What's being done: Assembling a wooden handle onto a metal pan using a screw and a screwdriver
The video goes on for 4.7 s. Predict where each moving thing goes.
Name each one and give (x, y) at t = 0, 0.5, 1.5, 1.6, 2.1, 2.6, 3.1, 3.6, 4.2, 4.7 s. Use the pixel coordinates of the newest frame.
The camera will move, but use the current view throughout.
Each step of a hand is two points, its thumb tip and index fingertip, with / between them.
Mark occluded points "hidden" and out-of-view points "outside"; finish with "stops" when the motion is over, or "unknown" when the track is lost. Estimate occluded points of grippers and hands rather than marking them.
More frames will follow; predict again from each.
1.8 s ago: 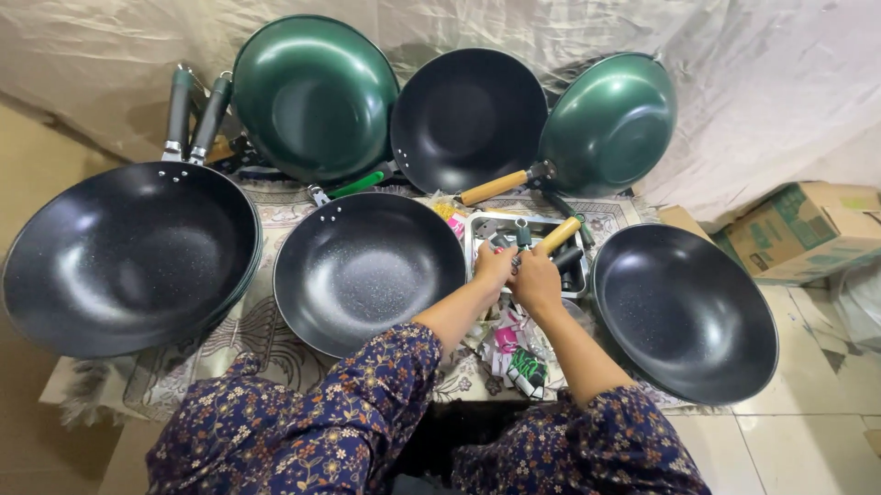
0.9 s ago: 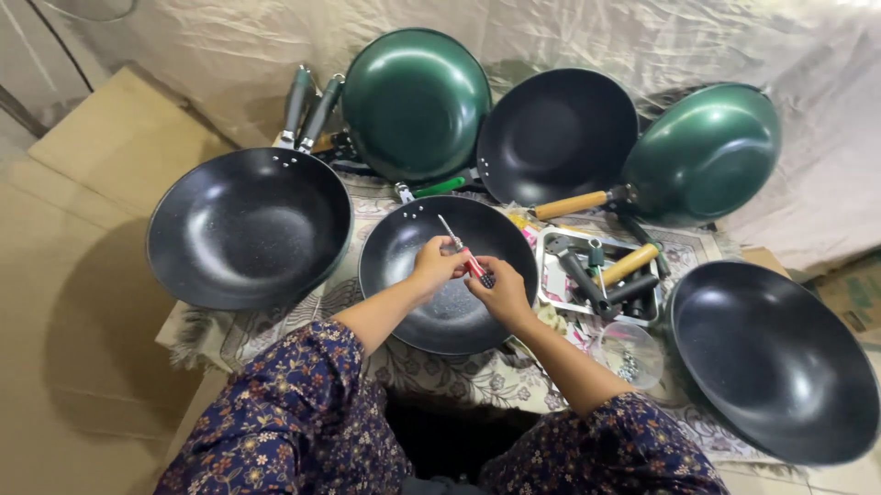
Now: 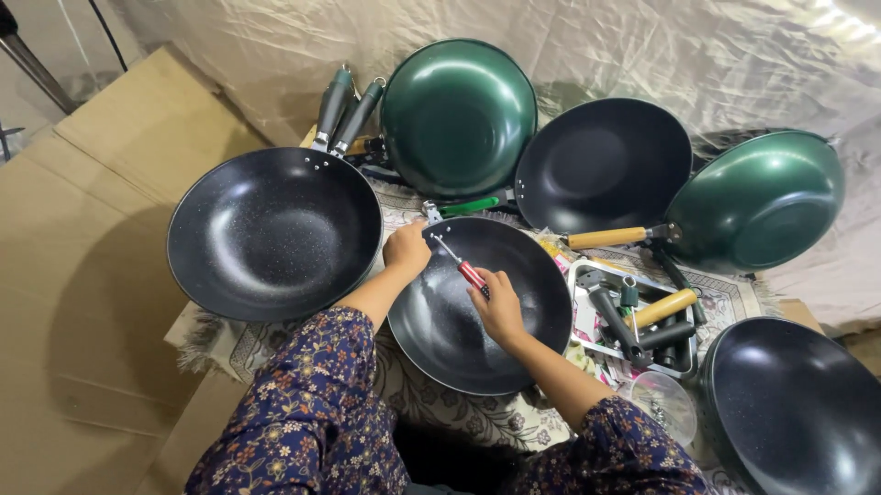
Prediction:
right hand: (469, 289)/(476, 271) (471, 290)/(479, 271) (483, 303)/(479, 274) (482, 305)/(474, 281) (474, 290)/(475, 270) (472, 292)/(479, 271) (476, 299)/(483, 282) stops

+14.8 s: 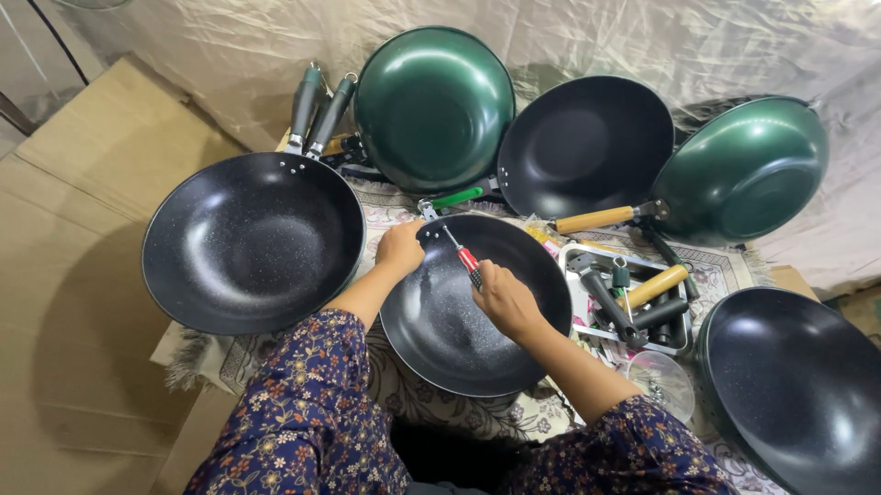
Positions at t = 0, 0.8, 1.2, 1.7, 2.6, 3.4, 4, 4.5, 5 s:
red-handled screwdriver: (465, 257) (472, 253) (469, 254) (472, 255) (468, 256) (542, 240) (598, 294) (583, 297) (583, 301)
left hand: (414, 243)/(423, 225) (413, 243)/(422, 225) (414, 243)/(423, 225) (415, 243)/(422, 224) (412, 243)/(422, 225) (414, 241)/(424, 226) (419, 239)/(430, 227) (418, 240)/(425, 230) (407, 237)/(408, 242)
right hand: (473, 292)/(482, 275) (484, 280)/(492, 262) (475, 281)/(487, 267) (480, 279)/(487, 257) (474, 283)/(486, 275) (542, 265)/(557, 253) (591, 306)/(607, 299) (584, 290)/(588, 287) (552, 292)/(557, 280)

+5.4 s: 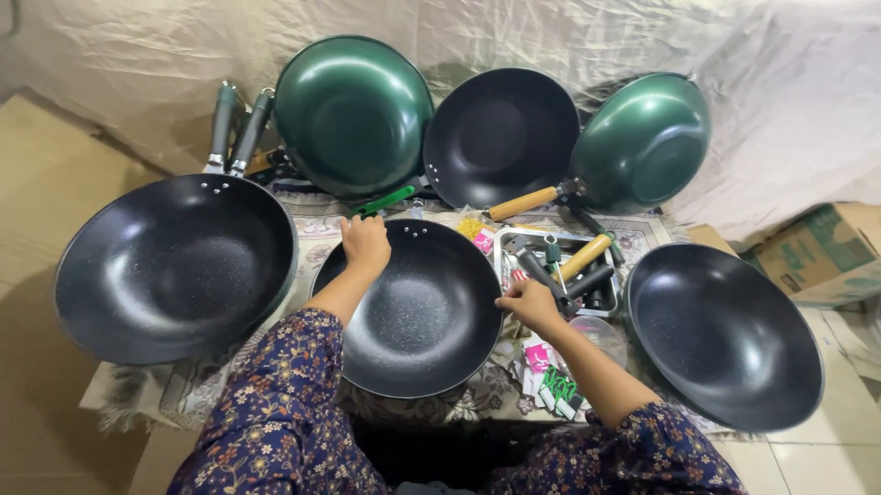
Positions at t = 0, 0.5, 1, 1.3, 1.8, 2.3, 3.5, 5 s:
black wok with bare metal bracket: (407, 308) (402, 306) (399, 303) (394, 297) (391, 292) (392, 288) (389, 297) (389, 297)
black pan handle: (589, 281) (589, 281) (589, 281) (589, 281) (589, 281) (589, 281) (595, 266) (529, 250)
left hand: (383, 227)/(379, 225) (425, 238)/(423, 214) (481, 265)/(459, 225) (497, 271)/(470, 233) (496, 291)/(478, 244) (497, 297)/(483, 250) (604, 252)/(590, 252) (519, 279)/(521, 240)
right hand: (498, 300)/(504, 301) (489, 326)/(497, 331) (479, 338)/(490, 343) (469, 341)/(478, 349) (501, 296)/(514, 270) (502, 289)/(501, 274) (582, 263)/(583, 260) (517, 262)/(539, 259)

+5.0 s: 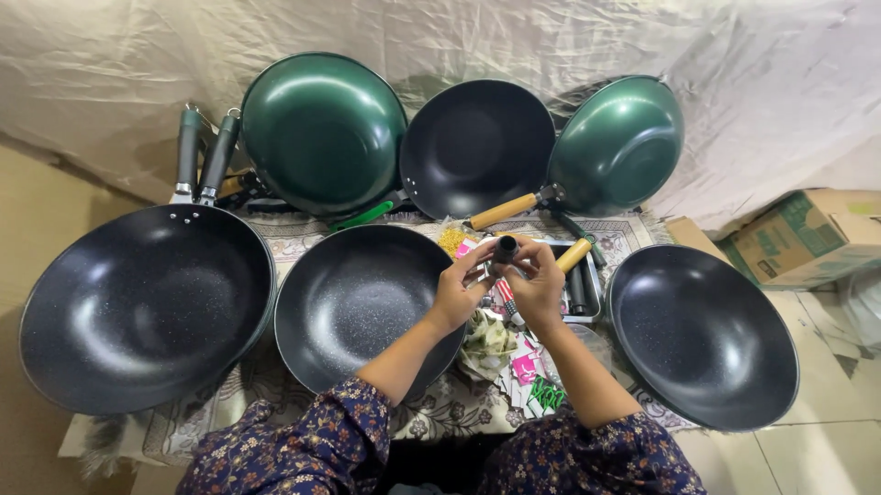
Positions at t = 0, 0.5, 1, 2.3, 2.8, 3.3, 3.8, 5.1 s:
black pan handle: (504, 253) (520, 268) (505, 288) (507, 289) (519, 289) (519, 290) (514, 295) (513, 297)
left hand: (498, 279)/(497, 241) (506, 288)/(504, 258) (506, 282)/(496, 268) (500, 291)/(493, 272) (487, 312)/(494, 282) (483, 307)/(483, 289) stops
right hand: (495, 262)/(516, 259) (516, 252)/(553, 223) (502, 258)/(505, 266) (503, 300)/(499, 279) (517, 299)/(514, 278) (517, 300)/(516, 280) (513, 305)/(513, 285) (512, 302)/(513, 289)

